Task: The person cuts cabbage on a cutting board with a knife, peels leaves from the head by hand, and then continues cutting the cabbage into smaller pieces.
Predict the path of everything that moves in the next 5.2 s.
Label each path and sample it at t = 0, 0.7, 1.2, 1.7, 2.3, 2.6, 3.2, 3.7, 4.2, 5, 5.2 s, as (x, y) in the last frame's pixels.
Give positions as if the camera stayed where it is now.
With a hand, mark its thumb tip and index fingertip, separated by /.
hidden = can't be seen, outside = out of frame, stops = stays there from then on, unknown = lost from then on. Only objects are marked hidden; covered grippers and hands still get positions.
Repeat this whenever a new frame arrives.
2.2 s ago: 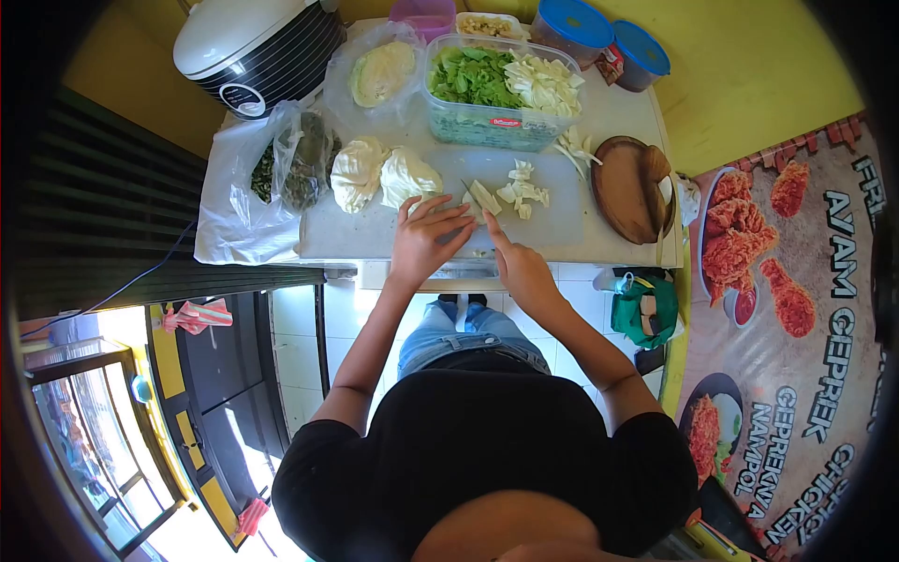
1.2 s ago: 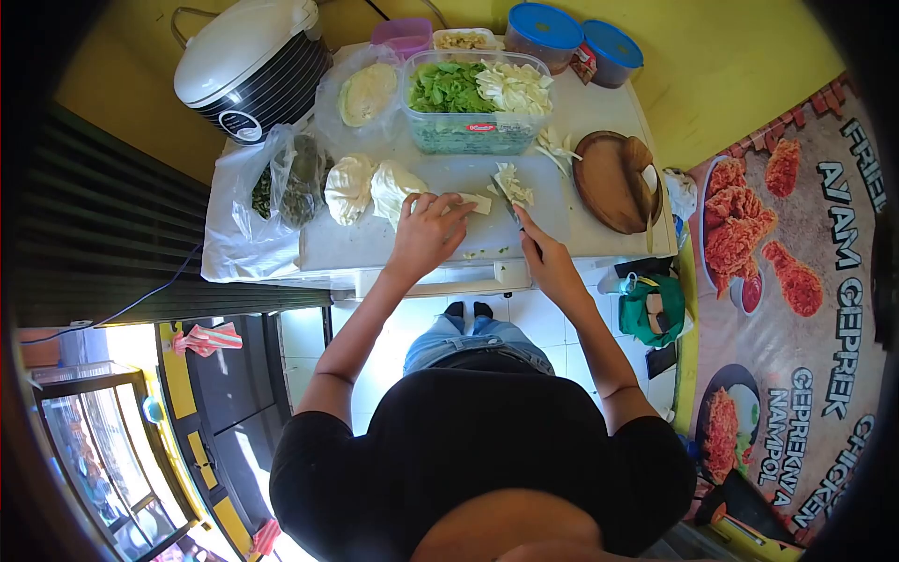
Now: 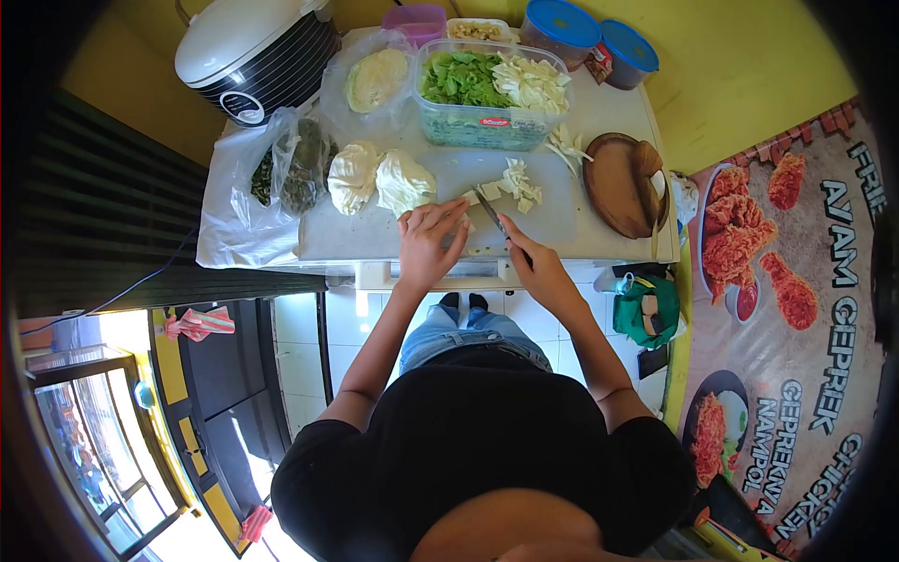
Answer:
black-handled kitchen knife: (501, 228) (501, 236) (494, 215) (481, 231) (464, 216) (489, 255) (490, 234) (494, 238) (499, 230) (501, 242) (538, 213)
small cabbage strip: (471, 200) (462, 201) (458, 217) (458, 209) (455, 208) (456, 209) (457, 210) stops
left hand: (465, 225)/(468, 205) (464, 224)/(465, 204) (446, 229)/(451, 214) (452, 236)/(457, 221) (451, 235)/(455, 220) unknown
right hand: (511, 250)/(504, 212) (513, 262)/(508, 225) (501, 237)/(495, 204) (489, 254)/(485, 220) (476, 256)/(473, 213) (499, 289)/(497, 248) (493, 262)/(498, 223) (498, 278)/(503, 236) (510, 253)/(501, 218) (516, 261)/(503, 230) (542, 243)/(536, 210)

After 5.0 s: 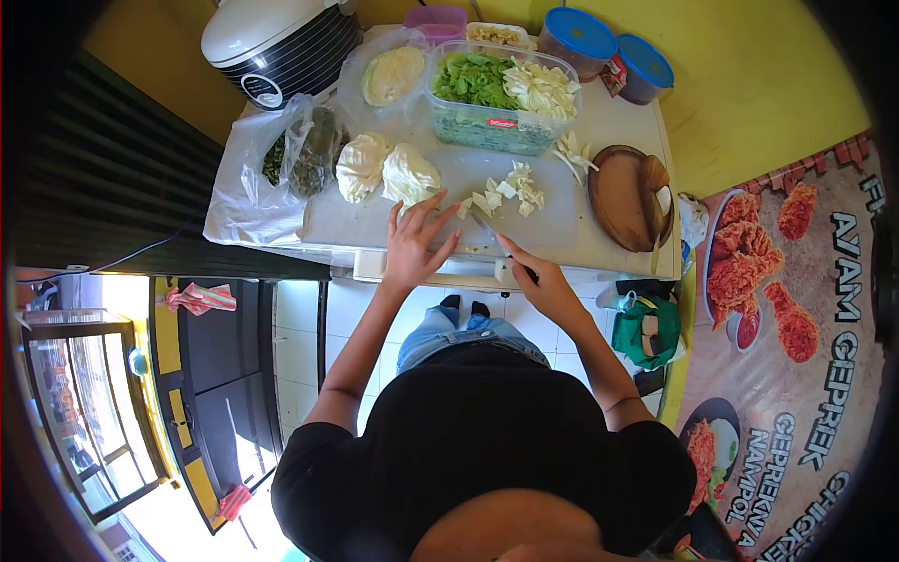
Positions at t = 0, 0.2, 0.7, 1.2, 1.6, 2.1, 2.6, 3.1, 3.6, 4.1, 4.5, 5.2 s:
black-handled kitchen knife: (499, 242) (537, 216) (584, 224) (562, 206) (554, 211) (556, 200) (545, 194) (543, 202) (543, 210) (544, 205) (546, 202) (552, 204)
bunch of chopped cabbage pieces: (517, 188) (517, 188) (530, 196) (512, 209) (521, 142) (545, 62) (547, 86) stops
few leftover cabbage bits: hidden hidden hidden hidden (480, 184) (480, 184) (480, 184) (480, 184) (480, 184) (481, 197) (484, 197) (518, 121)
left hand: (455, 235)/(456, 208) (470, 229)/(467, 183) (535, 217)/(547, 171) (532, 218)/(507, 213) (548, 132)/(526, 142) (574, 63)/(554, 77) (558, 23)/(555, 70) (534, 72)/(531, 70) (481, 174)/(489, 154) (472, 193)/(471, 185) (479, 196)/(476, 187) (517, 140)/(520, 128)
right hand: (512, 262)/(502, 230) (539, 246)/(536, 213) (582, 243)/(584, 213) (563, 230)/(562, 201) (556, 231)/(557, 203) (556, 218)/(557, 190) (546, 214)/(546, 186) (546, 226)/(545, 198) (545, 231)/(544, 203) (547, 229)/(546, 201) (549, 225)/(548, 198) (556, 228)/(554, 201)

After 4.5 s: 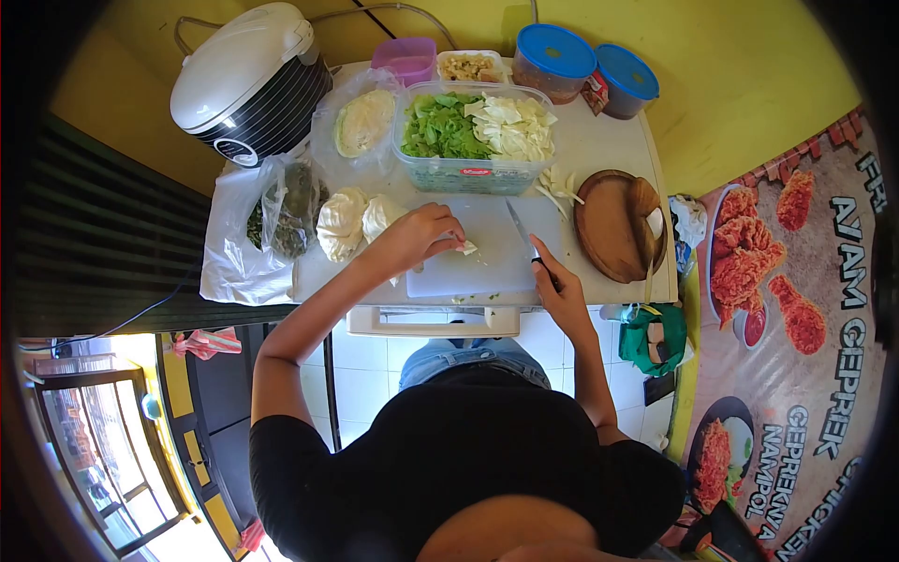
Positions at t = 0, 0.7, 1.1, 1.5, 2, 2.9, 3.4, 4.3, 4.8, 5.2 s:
black-handled kitchen knife: (530, 244) (536, 247) (532, 244) (527, 246) (517, 256) (513, 242) (525, 233) (514, 271) stops
large pale cabbage leaf: (381, 216) (381, 216) (381, 216) (381, 216) (380, 228) (472, 247) (491, 251) (507, 242) stops
few leftover cabbage bits: (465, 247) (489, 172) hidden hidden hidden hidden hidden hidden hidden hidden
left hand: (459, 248)/(456, 238) (488, 194)/(492, 180) (524, 135)/(536, 100) (534, 147)/(547, 116) (383, 212)/(374, 193) (454, 255)/(449, 253) (481, 261)/(465, 241) (490, 263)/(472, 233) stops
right hand: (534, 269)/(531, 240) (541, 272)/(538, 243) (536, 271)/(534, 241) (533, 271)/(530, 240) (522, 278)/(520, 246) (493, 264)/(494, 270) (511, 258)/(518, 262) (525, 290)/(515, 260) (530, 296)/(518, 264) (532, 298)/(517, 269)

